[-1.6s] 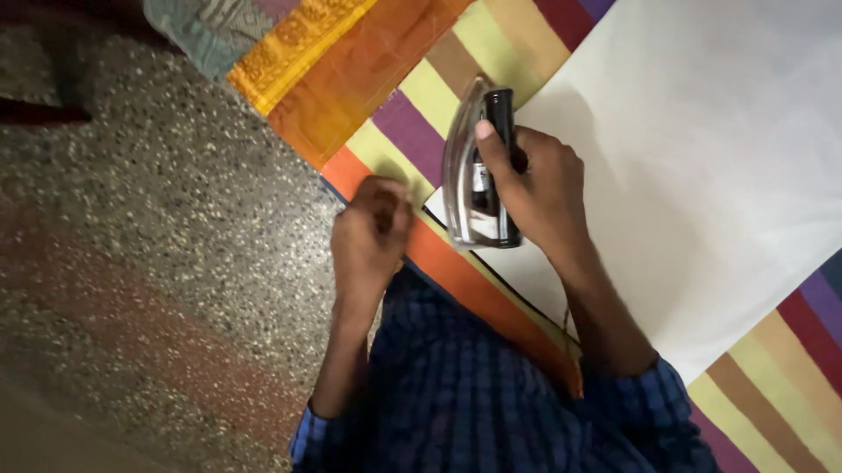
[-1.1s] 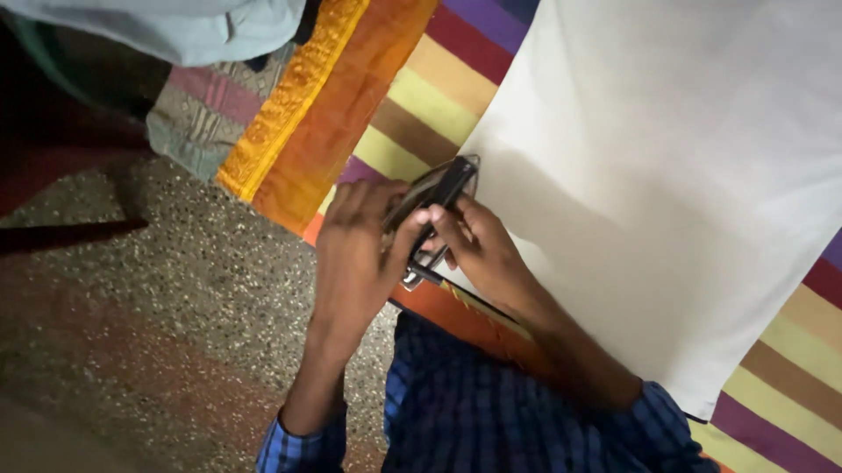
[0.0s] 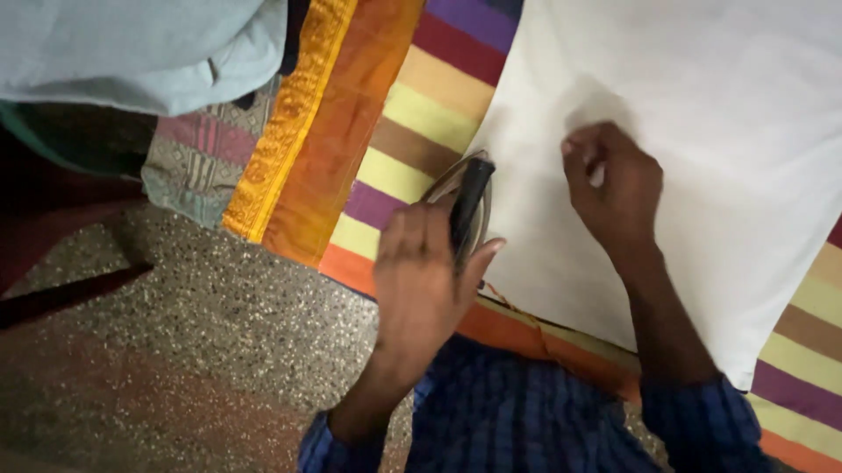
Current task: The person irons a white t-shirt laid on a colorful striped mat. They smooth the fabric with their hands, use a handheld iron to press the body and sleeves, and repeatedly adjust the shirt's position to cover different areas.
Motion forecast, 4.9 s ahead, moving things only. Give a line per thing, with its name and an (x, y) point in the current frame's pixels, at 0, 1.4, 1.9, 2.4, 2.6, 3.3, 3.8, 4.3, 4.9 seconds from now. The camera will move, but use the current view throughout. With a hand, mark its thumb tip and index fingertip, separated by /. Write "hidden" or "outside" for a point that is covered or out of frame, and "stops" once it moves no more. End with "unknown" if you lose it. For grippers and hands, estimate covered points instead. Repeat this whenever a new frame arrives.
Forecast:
metal iron with black handle: (458, 221) (499, 169) (515, 150) (522, 138) (522, 138) (481, 106) (489, 80) (504, 58) (517, 38)
white t-shirt: (684, 99) hidden hidden (733, 49) stops
left hand: (484, 238)/(445, 206) (490, 168)/(466, 146) (506, 149)/(483, 127) (438, 146)/(433, 140) (430, 204)/(422, 206) (448, 215)/(433, 218) (455, 225)/(435, 228) (456, 236)/(441, 235) (451, 108)/(450, 114)

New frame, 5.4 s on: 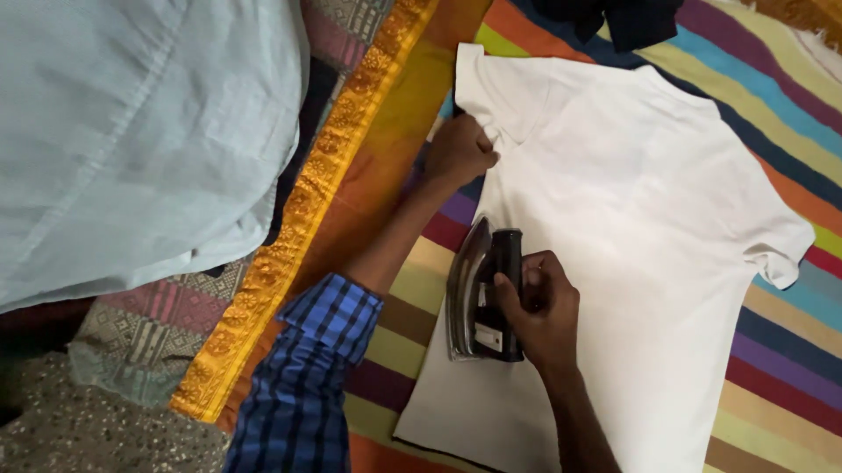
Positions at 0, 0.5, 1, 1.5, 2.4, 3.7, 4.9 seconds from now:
metal iron with black handle: (484, 292) (487, 274) (492, 259) (499, 258) (514, 321) (488, 373) (528, 278)
white t-shirt: (614, 273) (618, 275) (616, 284) (637, 272) stops
left hand: (497, 158)/(484, 160) (498, 163)/(486, 166) (498, 159)/(482, 163) (451, 151)/(446, 157) (424, 430)/(402, 429) (426, 417)/(413, 425) (418, 415)/(402, 427)
right hand: (501, 275)/(520, 278) (502, 257)/(518, 260) (506, 232)/(526, 240) (502, 217)/(528, 236) (510, 245)/(533, 264) (488, 286)/(510, 304) (520, 220)/(540, 228)

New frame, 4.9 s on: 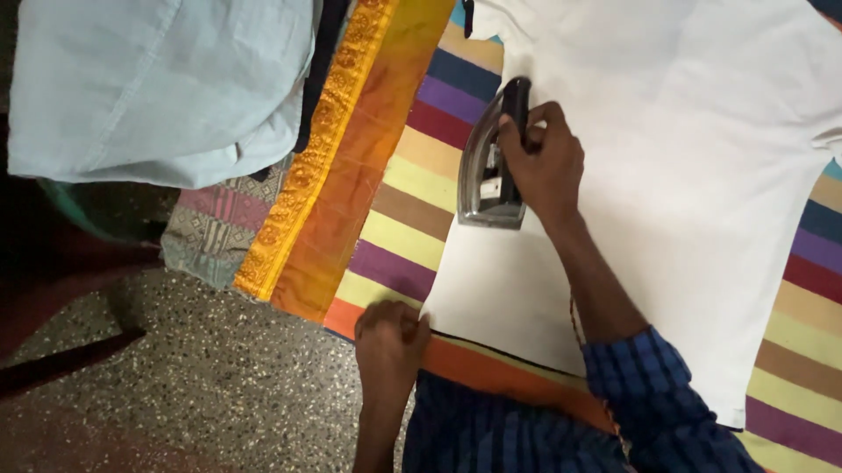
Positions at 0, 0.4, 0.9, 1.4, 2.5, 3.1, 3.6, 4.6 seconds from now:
metal iron with black handle: (493, 158) (501, 116) (514, 177) (527, 150) (566, 125) (554, 228) (557, 210) (575, 172)
left hand: (427, 317)/(412, 326) (425, 302)/(408, 297) (447, 274)/(442, 232) (451, 261)/(464, 221) (516, 130)/(532, 89) (530, 140)/(549, 90) (571, 97)/(602, 71) (515, 119)/(532, 79)
right hand: (505, 120)/(529, 128) (513, 76)/(529, 83) (525, 143)/(540, 153) (542, 110)/(552, 117) (584, 84)/(591, 97) (565, 198)/(577, 209) (568, 181)/(578, 189) (596, 136)/(603, 146)

